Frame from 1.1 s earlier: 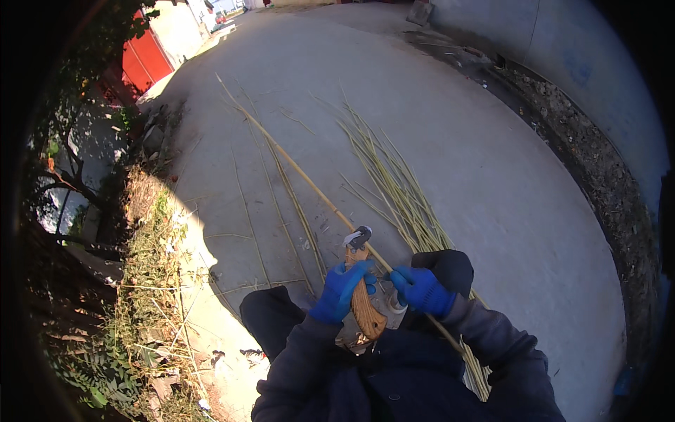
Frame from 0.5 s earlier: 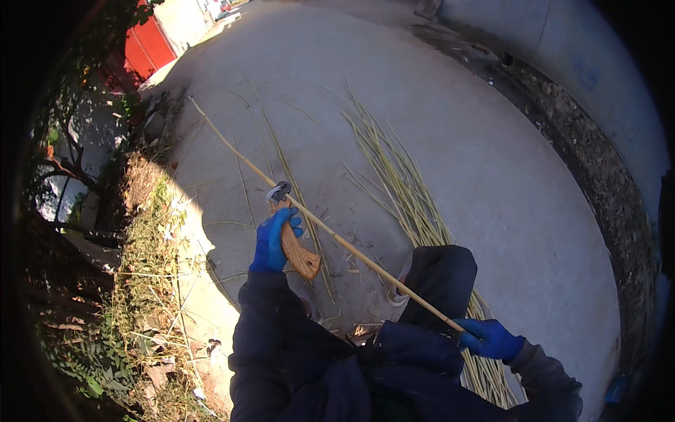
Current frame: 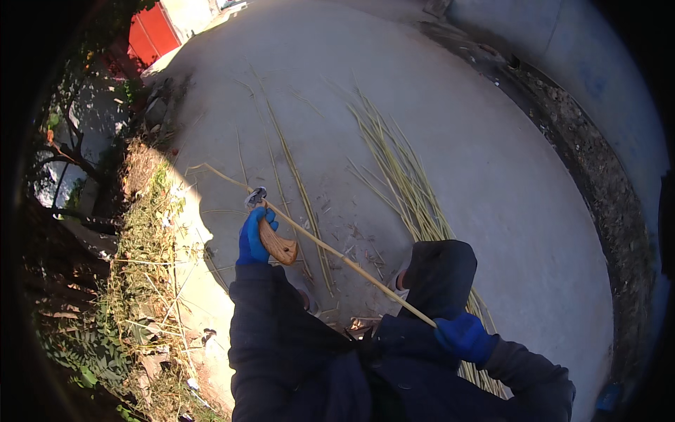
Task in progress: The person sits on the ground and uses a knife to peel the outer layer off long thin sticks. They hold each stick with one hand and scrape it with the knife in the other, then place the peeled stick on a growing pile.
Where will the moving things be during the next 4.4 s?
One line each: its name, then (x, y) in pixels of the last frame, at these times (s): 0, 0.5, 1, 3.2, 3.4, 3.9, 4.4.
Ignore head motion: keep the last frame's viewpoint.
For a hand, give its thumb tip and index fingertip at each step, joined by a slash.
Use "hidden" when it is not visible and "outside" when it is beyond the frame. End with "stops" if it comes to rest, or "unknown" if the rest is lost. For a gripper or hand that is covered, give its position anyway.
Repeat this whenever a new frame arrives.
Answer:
wooden-handled peeling knife: (267, 229) (329, 255) (199, 233) (265, 248) (260, 251) stops
long thin stick: (335, 253) (357, 236) (392, 282) hidden hidden hidden hidden
long thin stick: (296, 177) (296, 177) (296, 177) (296, 177) (296, 177) (309, 184) (290, 165)
left hand: (259, 209)/(265, 204) (322, 233)/(332, 229) (187, 223)/(192, 219) (262, 238)/(275, 239) (261, 248)/(272, 253) (255, 245)/(268, 252) (247, 234)/(260, 233)
right hand: (438, 335)/(441, 331) (399, 292)/(396, 282) (519, 324)/(517, 319) (347, 249)/(359, 245) (326, 275)/(342, 271) (341, 270)/(349, 268) (338, 224)/(332, 235)

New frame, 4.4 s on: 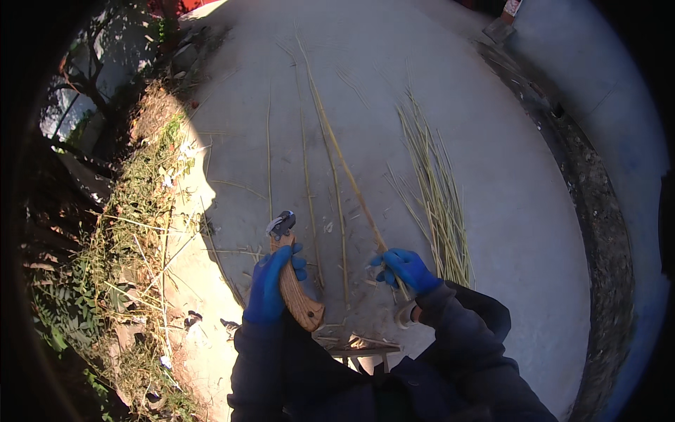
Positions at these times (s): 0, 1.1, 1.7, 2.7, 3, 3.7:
wooden-handled peeling knife: (289, 272) (353, 391) (356, 397) (373, 329) (411, 289) (358, 203)
long thin stick: (346, 169) (377, 161) (413, 194) (404, 171) (402, 121) (442, 266)
left hand: (283, 250)/(296, 248) (365, 396)/(366, 390) (369, 407)/(364, 391) (387, 336)/(384, 324) (425, 281)/(425, 274) (360, 177)/(364, 173)
right hand: (388, 255)/(375, 264) (397, 294)/(364, 294) (421, 328)/(379, 320) (494, 164)/(442, 165) (435, 293)/(428, 271) (480, 400)/(483, 388)

